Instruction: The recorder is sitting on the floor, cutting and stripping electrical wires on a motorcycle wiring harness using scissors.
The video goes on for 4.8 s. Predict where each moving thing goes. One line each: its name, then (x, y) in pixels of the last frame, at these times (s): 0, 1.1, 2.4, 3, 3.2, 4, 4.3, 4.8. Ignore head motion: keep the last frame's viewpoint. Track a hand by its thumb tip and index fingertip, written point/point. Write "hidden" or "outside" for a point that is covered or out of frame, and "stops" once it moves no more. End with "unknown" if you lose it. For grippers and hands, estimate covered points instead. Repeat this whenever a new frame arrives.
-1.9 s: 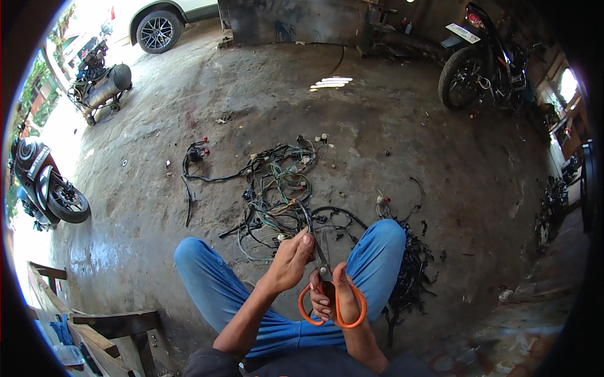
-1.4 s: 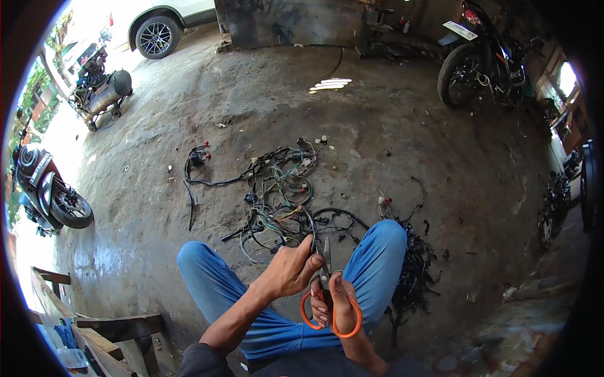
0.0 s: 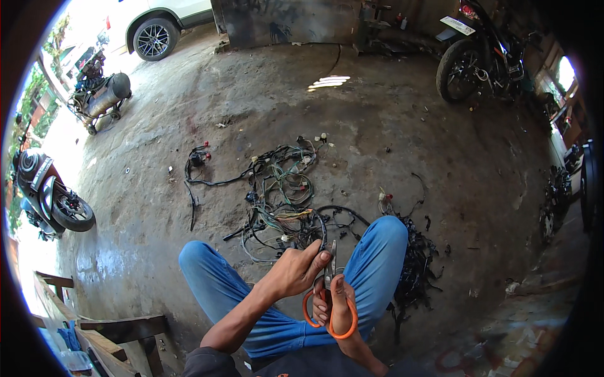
orange-handled scissors: (328, 290) (342, 290) (330, 288) (329, 294) (329, 294) (340, 291) stops
left hand: (328, 255)/(317, 258) (325, 260)/(311, 257) (323, 245)/(319, 252) (320, 258)/(309, 260) (321, 259)/(310, 262) (323, 260)/(313, 260) (321, 266)/(313, 261) (320, 267)/(313, 262)
right hand: (343, 275)/(317, 293) (359, 276)/(331, 301) (352, 277)/(315, 292) (354, 276)/(315, 302) (354, 276)/(316, 303) (342, 283)/(330, 300) (332, 289)/(335, 302) (343, 290)/(334, 302)

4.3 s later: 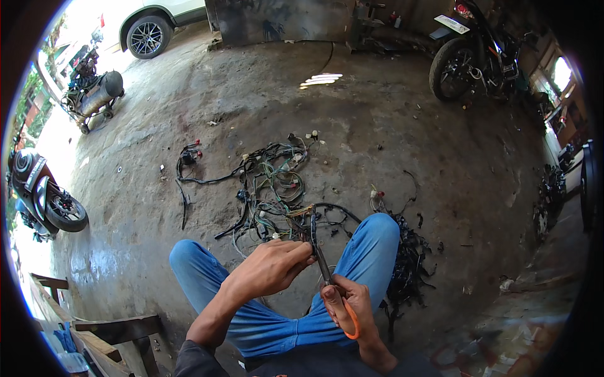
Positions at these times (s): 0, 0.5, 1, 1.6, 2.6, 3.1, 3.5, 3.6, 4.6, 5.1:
orange-handled scissors: (333, 290) (332, 290) (329, 292) (329, 294) (329, 293) (332, 294) (340, 301) (339, 300) (337, 297) (319, 295)
left hand: (311, 264)/(302, 259) (310, 265)/(303, 260) (304, 252)/(308, 243) (308, 252)/(299, 248) (309, 247)/(310, 240) (312, 257)/(317, 249) (305, 265)/(316, 252) (307, 264)/(317, 251) (304, 263)/(308, 255) (312, 262)/(323, 249)
right hand: (322, 288)/(326, 300) (334, 288)/(324, 301) (333, 292)/(319, 302) (331, 298)/(321, 304) (335, 297)/(320, 302) (342, 289)/(322, 306) (357, 284)/(333, 315) (357, 286)/(331, 313) (357, 282)/(329, 309) (328, 293)/(307, 301)

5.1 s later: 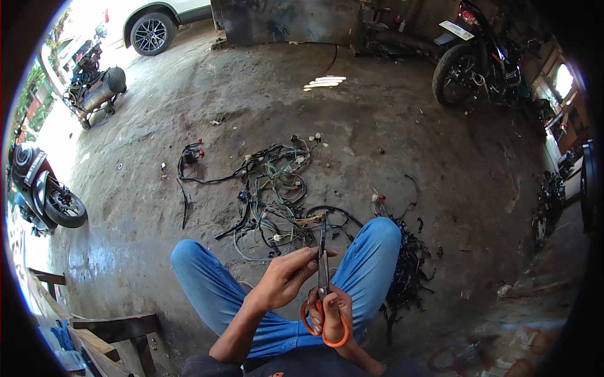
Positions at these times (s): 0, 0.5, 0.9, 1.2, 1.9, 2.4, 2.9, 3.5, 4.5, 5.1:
orange-handled scissors: (324, 298) (325, 297) (333, 299) (336, 301) (320, 299) (326, 303) (324, 297) (320, 300) (327, 296) (326, 299)
left hand: (317, 266)/(328, 253) (308, 263)/(320, 255) (319, 272)/(324, 254) (320, 277)/(323, 250) (322, 263)/(328, 238) (318, 275)/(316, 240) (320, 270)/(316, 230) stops
right hand: (333, 296)/(311, 304) (343, 288)/(314, 307) (344, 293)/(324, 309) (347, 292)/(328, 313) (333, 298)/(309, 306) (341, 289)/(317, 312) (337, 290)/(312, 306) (337, 289)/(308, 304) (342, 287)/(316, 308) unknown

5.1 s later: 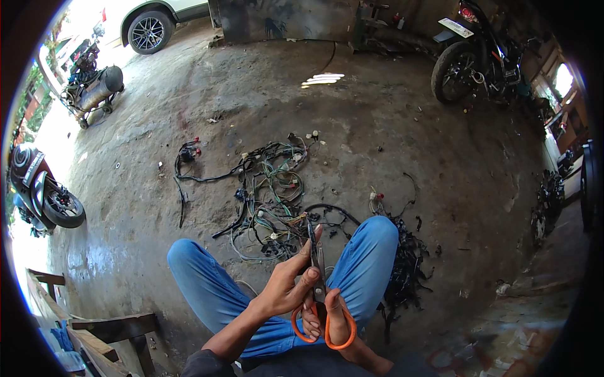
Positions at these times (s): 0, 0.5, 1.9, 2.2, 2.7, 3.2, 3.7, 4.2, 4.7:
orange-handled scissors: (321, 300) (321, 302) (322, 301) (325, 300) (323, 296) (322, 288) (328, 227) (309, 253) (308, 252)
tangled motorcycle wiring harness: (274, 194) (275, 195) (272, 198) (272, 198) (274, 196) (274, 198) (261, 200) stops
left hand: (319, 272)/(314, 231) (321, 273)/(315, 229) (317, 282)/(318, 244) (315, 282)/(318, 244) (320, 278)/(312, 248) (315, 272)/(311, 252) (262, 238)/(279, 225) (257, 236)/(266, 217) (262, 230)/(263, 220)

